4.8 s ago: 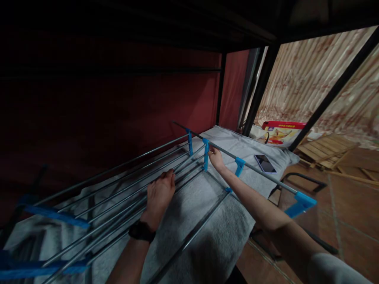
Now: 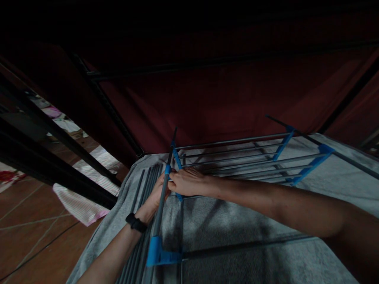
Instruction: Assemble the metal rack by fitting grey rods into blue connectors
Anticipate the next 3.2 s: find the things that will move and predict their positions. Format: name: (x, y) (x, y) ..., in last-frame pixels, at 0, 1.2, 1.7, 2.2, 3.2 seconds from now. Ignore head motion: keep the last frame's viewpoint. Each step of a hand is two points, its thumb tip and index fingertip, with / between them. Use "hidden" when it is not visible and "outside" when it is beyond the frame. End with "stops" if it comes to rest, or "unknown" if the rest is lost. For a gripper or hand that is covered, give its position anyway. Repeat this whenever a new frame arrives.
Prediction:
right hand: (169, 182)/(173, 182) (174, 179)/(173, 180) (174, 178)/(173, 177) (171, 178)/(175, 179) (182, 151)/(178, 149)

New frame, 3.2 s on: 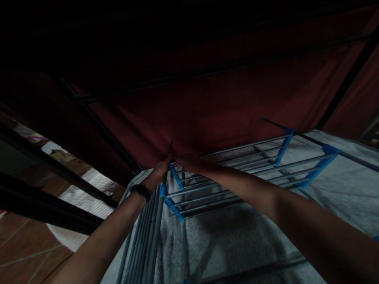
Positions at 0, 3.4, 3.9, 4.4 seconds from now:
grey metal rack with blue connectors: (246, 197) (249, 202) (260, 205) (264, 214)
left hand: (174, 152)/(177, 159) (175, 152)/(177, 161) (164, 154)/(169, 163) (164, 182)/(173, 187)
right hand: (178, 164)/(174, 163) (180, 163)/(179, 163) (200, 189)/(203, 188) (242, 183)/(236, 173)

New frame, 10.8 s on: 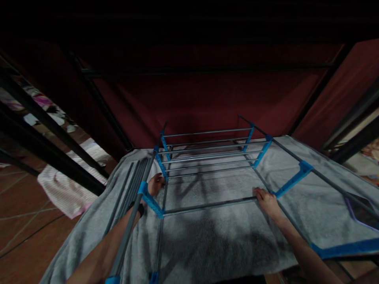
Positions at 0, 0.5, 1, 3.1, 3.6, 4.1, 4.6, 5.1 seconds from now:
grey metal rod: hidden hidden hidden hidden hidden (197, 169) (218, 177) (221, 175)
right hand: (258, 194)/(253, 192) (248, 220)/(244, 210) (247, 221)/(242, 212) (245, 218)/(239, 209) stops

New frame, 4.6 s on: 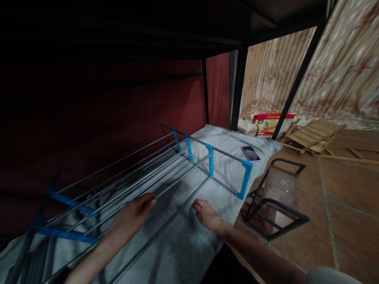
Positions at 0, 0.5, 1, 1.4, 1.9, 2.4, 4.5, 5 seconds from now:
grey metal rod: (145, 204) (146, 200) (149, 201) (150, 201) (150, 201) (151, 202) (158, 195) (157, 194)
left hand: (154, 200)/(155, 197) (155, 196)/(156, 195) (154, 199)/(156, 198) (154, 198)/(156, 197) (155, 199)/(156, 197) (156, 201)/(157, 198) outside outside
right hand: (197, 213)/(191, 209) (198, 213)/(191, 210) (198, 213)/(192, 210) (198, 212)/(192, 210) (198, 213)/(192, 209) (198, 212)/(192, 209) outside outside/(85, 275)

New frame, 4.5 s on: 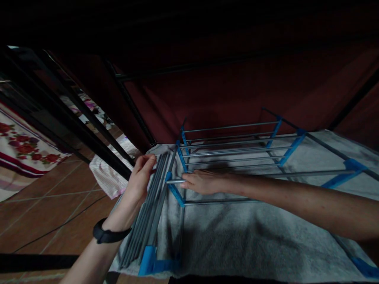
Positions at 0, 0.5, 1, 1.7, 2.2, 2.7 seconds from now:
left hand: (156, 156)/(157, 159) (178, 171)/(178, 182) (179, 171)/(181, 178) stops
right hand: (180, 187)/(187, 189) (184, 187)/(191, 187) (189, 187)/(195, 186) stops

